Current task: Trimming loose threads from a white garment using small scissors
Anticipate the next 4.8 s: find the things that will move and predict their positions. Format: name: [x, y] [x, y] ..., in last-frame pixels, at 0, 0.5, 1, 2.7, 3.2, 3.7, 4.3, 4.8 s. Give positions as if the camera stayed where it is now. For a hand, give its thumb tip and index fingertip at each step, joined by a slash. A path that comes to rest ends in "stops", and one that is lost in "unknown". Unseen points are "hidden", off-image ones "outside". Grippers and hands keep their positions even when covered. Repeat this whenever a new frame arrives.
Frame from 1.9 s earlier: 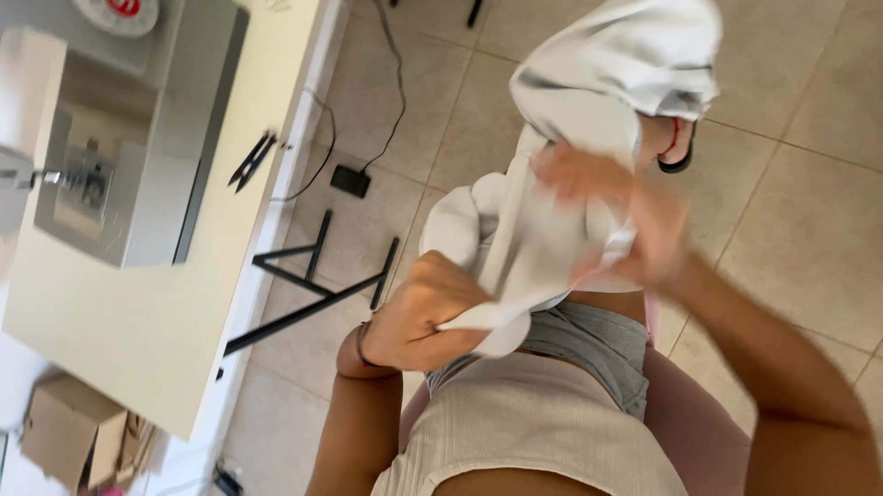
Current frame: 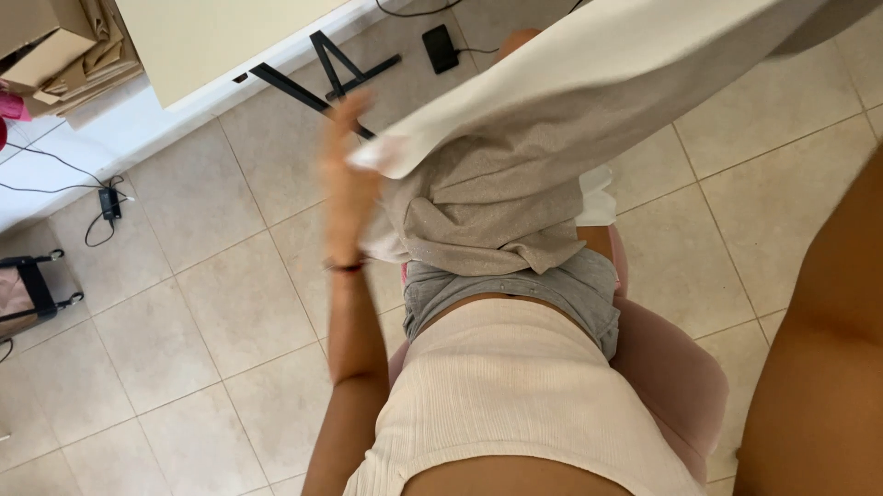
white and shimmery beige garment: [531, 158] [474, 134] [459, 149] [501, 158] [510, 144] [512, 144] [533, 127] [536, 125]
small black thread scissors: hidden hidden hidden hidden hidden [561, 35] [574, 124] [574, 127]
left hand: [391, 145]/[358, 103] [134, 25]/[155, 11] [59, 137]/[55, 117] [505, 118]/[513, 118] [508, 103]/[515, 103] [539, 89]/[542, 95] [549, 88]/[556, 88] [549, 88]/[557, 90]

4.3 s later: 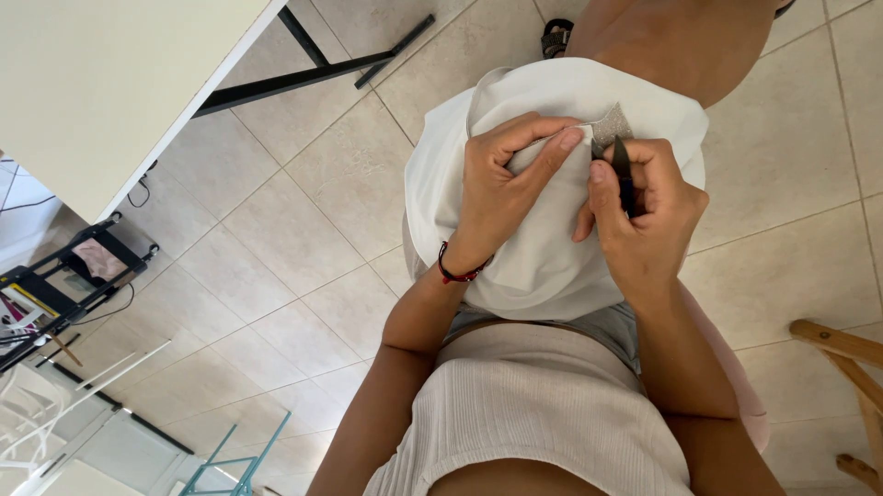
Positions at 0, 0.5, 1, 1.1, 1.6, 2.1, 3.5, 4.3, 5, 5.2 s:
white and shimmery beige garment: [552, 207] [556, 205] [556, 208] [556, 210] [557, 206] [559, 205] [563, 210] [559, 208] [568, 223] [572, 222]
small black thread scissors: [621, 175] [621, 173] [611, 160] [611, 158] [621, 175] [636, 167] [634, 165] [760, 156] [673, 189] [704, 179]
left hand: [577, 133]/[590, 130] [577, 135]/[590, 133] [583, 142]/[594, 141] [583, 141]/[593, 139] [569, 133]/[589, 130] [569, 132]/[588, 128] [567, 126]/[588, 123] [567, 138]/[586, 135] [604, 162]/[609, 159] [601, 157]/[605, 160]
right hand: [603, 159]/[602, 168] [603, 156]/[600, 166] [595, 151]/[609, 167] [599, 151]/[609, 165] [606, 154]/[605, 179] [619, 146]/[607, 180] [616, 143]/[601, 181] [712, 109]/[706, 113] [628, 139]/[636, 158] [681, 138]/[680, 143]

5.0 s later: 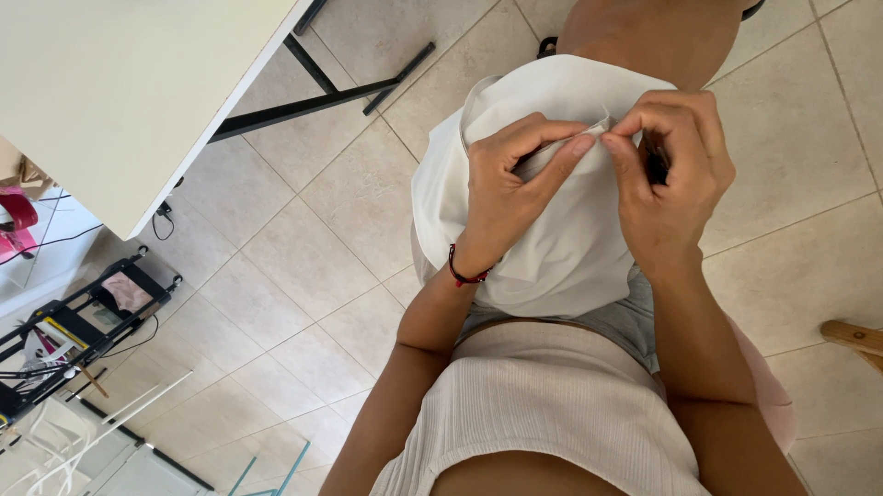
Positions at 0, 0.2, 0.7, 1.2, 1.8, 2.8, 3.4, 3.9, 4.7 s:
white and shimmery beige garment: [559, 204] [562, 202] [575, 202] [574, 186] [576, 187] [579, 186] [580, 183] [576, 194] [580, 199]
small black thread scissors: [655, 163] [683, 150] [722, 162] [676, 219] [697, 237] [700, 242] [689, 213] [759, 199] [719, 192]
left hand: [586, 141]/[592, 139] [583, 137]/[588, 141] [599, 151]/[610, 138] [565, 186]/[583, 204] [581, 190]/[592, 205] [594, 187]/[588, 212] [613, 197]/[614, 196] [593, 187]/[591, 187] [606, 202]/[610, 202]
right hand: [608, 120]/[618, 137] [655, 112]/[656, 119] [653, 143]/[672, 110] [646, 169]/[640, 198] [624, 193]/[646, 195] [635, 194]/[652, 189] [645, 194]/[645, 198] [717, 160]/[722, 172] [670, 183]/[658, 187]

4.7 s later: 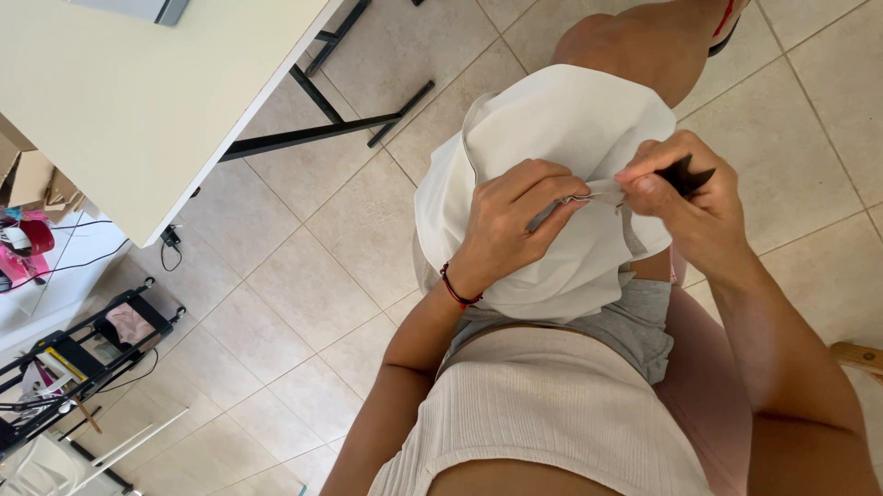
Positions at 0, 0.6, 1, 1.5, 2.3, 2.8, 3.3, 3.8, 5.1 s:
white and shimmery beige garment: [559, 190] [560, 191] [557, 191] [555, 192] [543, 200] [549, 196] stops
small black thread scissors: [682, 178] [679, 207] [659, 193] [671, 190] [572, 170] [674, 151] [634, 175] [594, 200] [624, 176]
left hand: [582, 190]/[585, 190] [571, 189]/[587, 198] [587, 196]/[588, 198] [563, 201]/[553, 208] [529, 261]/[518, 276] [519, 201]/[520, 211] [542, 176]/[530, 168] [572, 147]/[580, 159] [535, 155]/[539, 160]
right hand: [638, 172]/[629, 177] [645, 178]/[626, 189] [618, 174]/[621, 183] [658, 153]/[652, 175] [578, 122]/[576, 142] [670, 114]/[659, 120] [856, 66]/[847, 42] [590, 178]/[565, 204] [602, 160]/[597, 158]

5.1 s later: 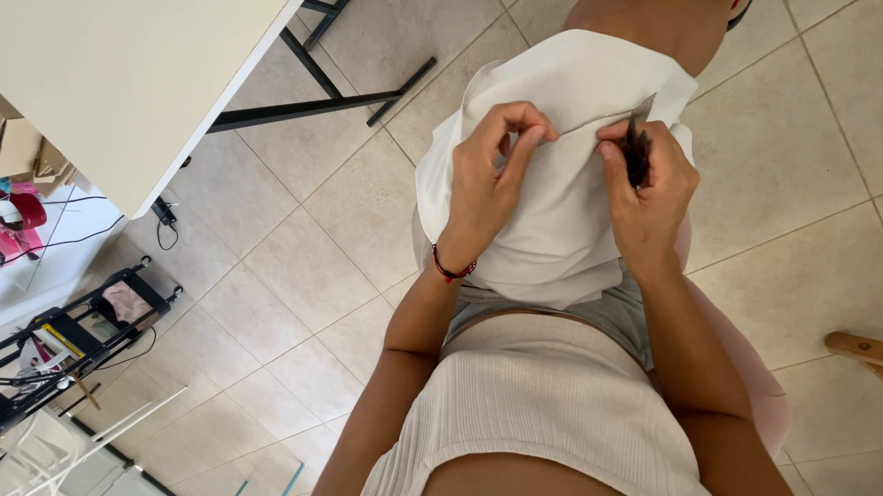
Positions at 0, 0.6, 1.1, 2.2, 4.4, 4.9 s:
white and shimmery beige garment: [556, 176] [554, 178] [565, 183] [544, 185] [555, 206] [641, 252]
small black thread scissors: [635, 152] [866, 113] hidden [618, 142] [813, 201] [875, 127]
left hand: [542, 125]/[547, 131] [544, 131]/[543, 136] [577, 139]/[571, 138] [556, 166]/[549, 150] [528, 216]/[493, 215] [575, 184]/[599, 166]
right hand: [612, 134]/[607, 132] [836, 90]/[814, 92] unknown

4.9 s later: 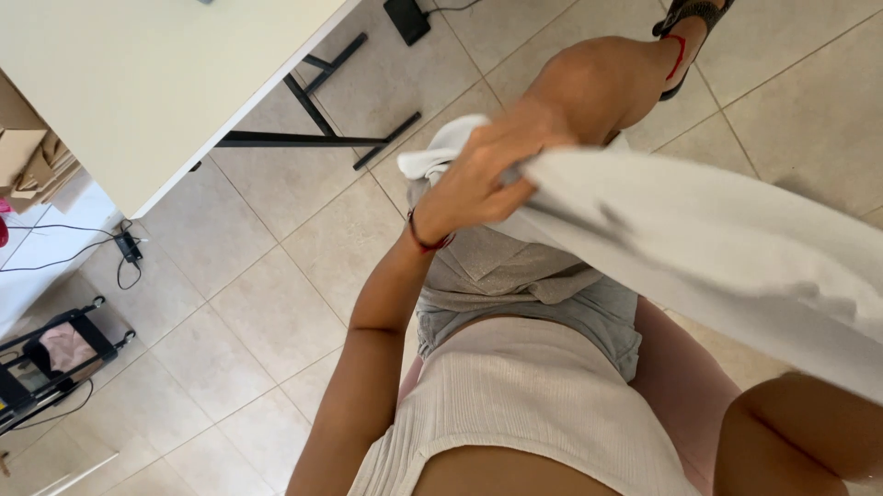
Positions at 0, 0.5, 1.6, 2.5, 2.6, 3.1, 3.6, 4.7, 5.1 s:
white and shimmery beige garment: [607, 227] [544, 221] [524, 212] [502, 205] [503, 207] [504, 209] [505, 207] [516, 207] [519, 210]
small black thread scissors: [771, 147] [807, 95] [696, 81] [540, 187] [539, 187] [538, 182] [543, 177] [620, 192] [586, 194]
left hand: [553, 171]/[570, 159] [449, 246]/[441, 234] [484, 179]/[486, 194] [510, 154]/[516, 168] [510, 154]/[517, 168] [511, 156]/[517, 169] [513, 155]/[516, 170] stops

